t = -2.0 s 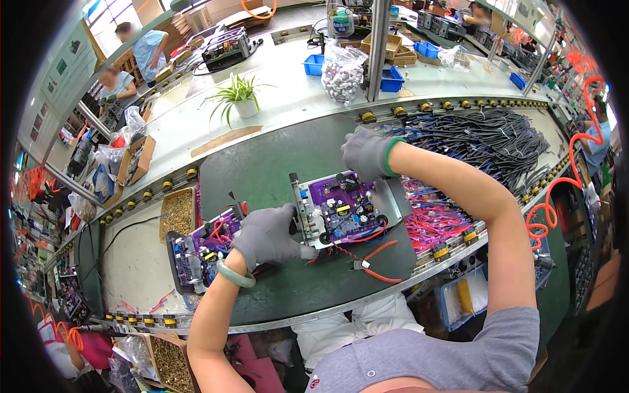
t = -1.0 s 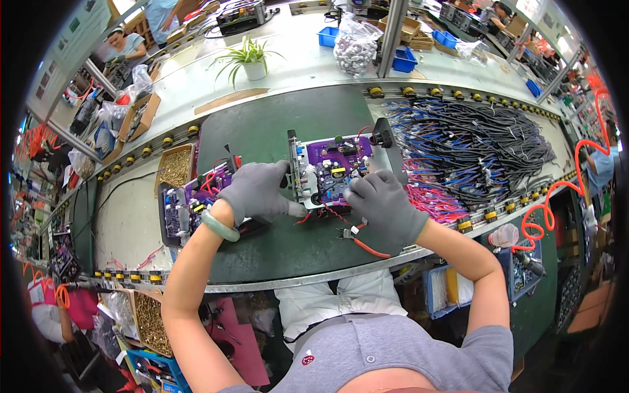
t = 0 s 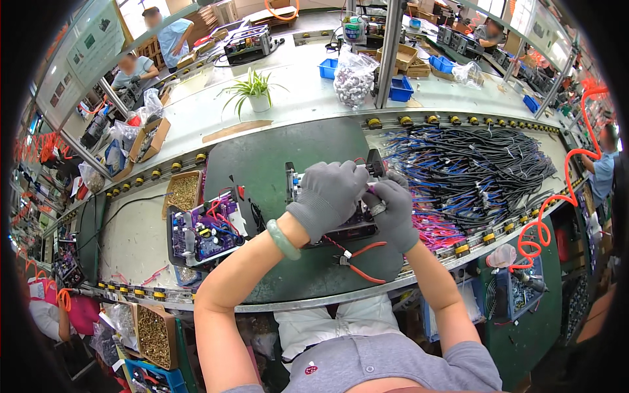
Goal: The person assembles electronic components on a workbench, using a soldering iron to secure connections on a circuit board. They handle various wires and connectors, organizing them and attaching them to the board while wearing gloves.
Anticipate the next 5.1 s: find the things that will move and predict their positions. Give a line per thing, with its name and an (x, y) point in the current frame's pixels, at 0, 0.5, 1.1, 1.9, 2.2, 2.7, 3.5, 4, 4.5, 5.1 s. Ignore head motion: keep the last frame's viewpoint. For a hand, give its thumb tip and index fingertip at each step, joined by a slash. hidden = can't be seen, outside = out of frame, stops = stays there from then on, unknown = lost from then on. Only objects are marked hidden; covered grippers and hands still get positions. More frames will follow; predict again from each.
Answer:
thick red circuit board lead: hidden hidden hidden hidden (365, 216) (363, 217) (375, 208) (374, 213) (366, 197) (366, 197)
twisted red and black wire: (334, 244) hidden hidden hidden hidden hidden hidden hidden (331, 236) (318, 221)
left hand: (362, 187)/(353, 180) (358, 241)/(357, 218) (352, 241)/(351, 223) (354, 224)/(343, 208) (366, 217)/(361, 221) (355, 211)/(364, 223) (368, 250)/(363, 222) (366, 253)/(363, 227) (322, 251)/(325, 238) (325, 223)/(315, 201)
right hand: (364, 194)/(366, 191) (365, 194)/(368, 193) (367, 199)/(364, 195) (364, 199)/(356, 193) (370, 226)/(372, 218) (366, 219)/(369, 218) (366, 185)/(371, 186) (366, 189)/(364, 189) (358, 248)/(368, 238) (327, 218)/(325, 203)

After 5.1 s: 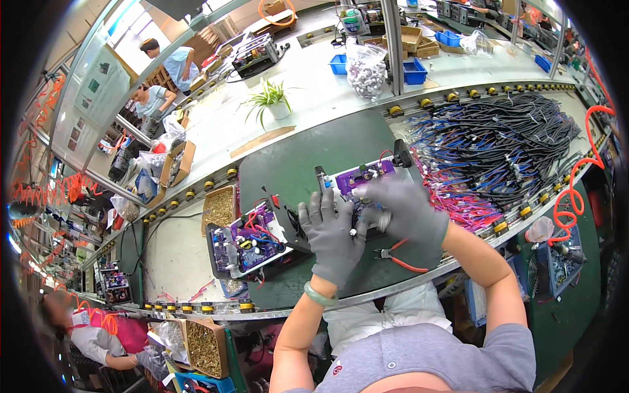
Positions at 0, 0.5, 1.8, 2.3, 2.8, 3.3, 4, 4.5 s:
twisted red and black wire: (355, 218) (348, 206) (338, 203) (337, 205) hidden hidden hidden hidden
left hand: (362, 219)/(350, 199) (359, 221)/(352, 204) (335, 161)/(326, 182) (334, 161)/(326, 182) (334, 161)/(326, 172) (317, 191)/(318, 176) (324, 192)/(320, 177) (327, 201)/(331, 198)
right hand: (363, 214)/(359, 200) (348, 194)/(347, 183) (355, 219)/(351, 215) (350, 222)/(351, 221) (337, 204)/(341, 201) (334, 185)/(336, 185) (340, 193)/(340, 190) (347, 195)/(346, 194)

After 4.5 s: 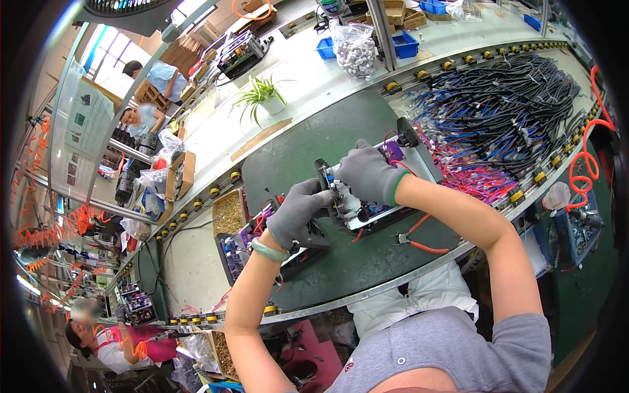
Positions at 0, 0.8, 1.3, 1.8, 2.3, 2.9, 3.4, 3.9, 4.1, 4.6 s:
thin wire with white connectors: hidden hidden hidden hidden hidden hidden hidden hidden (441, 162) (422, 142)
left hand: (333, 193)/(337, 188) (332, 194)/(335, 189) (339, 181)/(333, 172) (324, 177)/(319, 171) (332, 198)/(327, 190) (334, 199)/(330, 192) (332, 198)/(331, 194) (329, 196)/(330, 193) (327, 197)/(328, 192) (329, 193)/(324, 191)
right hand: (354, 183)/(353, 182) (349, 192)/(349, 186) (355, 186)/(354, 180) (344, 171)/(340, 171) (349, 181)/(342, 184) (341, 186)/(344, 189) (394, 143)/(386, 136) (455, 171)/(448, 163) (450, 177)/(445, 168) (427, 147)/(424, 141)

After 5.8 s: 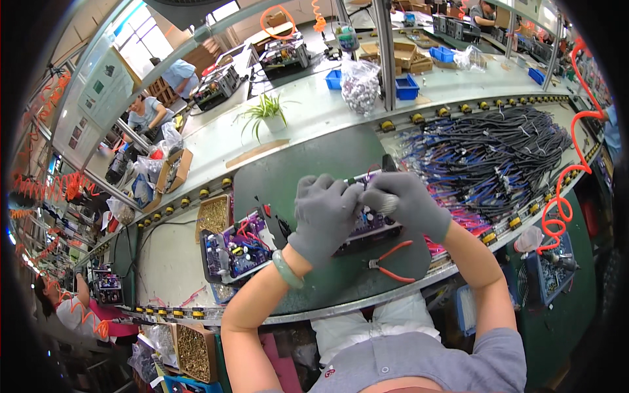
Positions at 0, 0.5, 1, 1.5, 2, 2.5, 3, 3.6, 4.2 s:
thin wire with white connectors: (361, 197) (349, 186) (357, 193) (357, 191) (327, 192) (320, 195) (322, 196) hidden hidden
left hand: (359, 199)/(358, 187) (337, 188)/(339, 185) (340, 203)/(338, 201) (341, 196)/(331, 192) (321, 190)/(317, 185) (313, 205)/(305, 209) (314, 207)/(306, 210) (307, 206)/(306, 211) (306, 204)/(301, 206)
right hand: (364, 196)/(369, 196) (361, 189)/(364, 182) (376, 189)/(378, 183) (376, 190)/(377, 186) (336, 201)/(334, 193) (330, 199)/(329, 189) (333, 198)/(330, 193) (324, 213)/(323, 200) (434, 243)/(438, 233)

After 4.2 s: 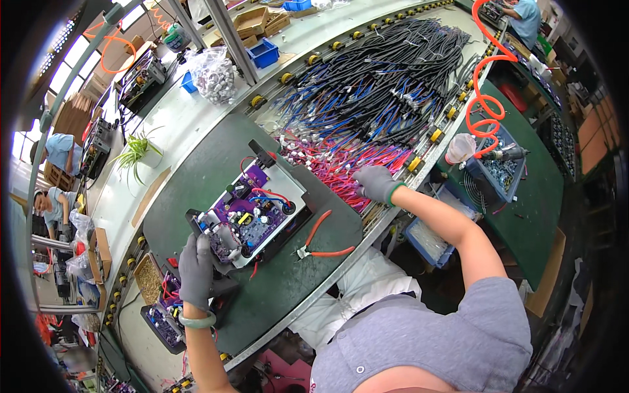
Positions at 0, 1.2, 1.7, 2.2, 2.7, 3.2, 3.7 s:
red wire with pink terminal sleeves: (356, 179) (292, 214) (283, 226) (280, 219) (246, 179) (250, 185) (251, 183)
left hand: (203, 237)/(202, 238) (299, 234)/(297, 223) (280, 235)/(280, 230) (273, 235)/(268, 227) (242, 186)/(240, 187) (249, 201)/(250, 194) (247, 198)/(248, 190)
right hand: (358, 193)/(358, 181) (304, 249)/(304, 238) (282, 239)/(279, 232) (283, 221)/(279, 216) (260, 186)/(258, 179) (260, 188)/(260, 183) (262, 188)/(261, 185)

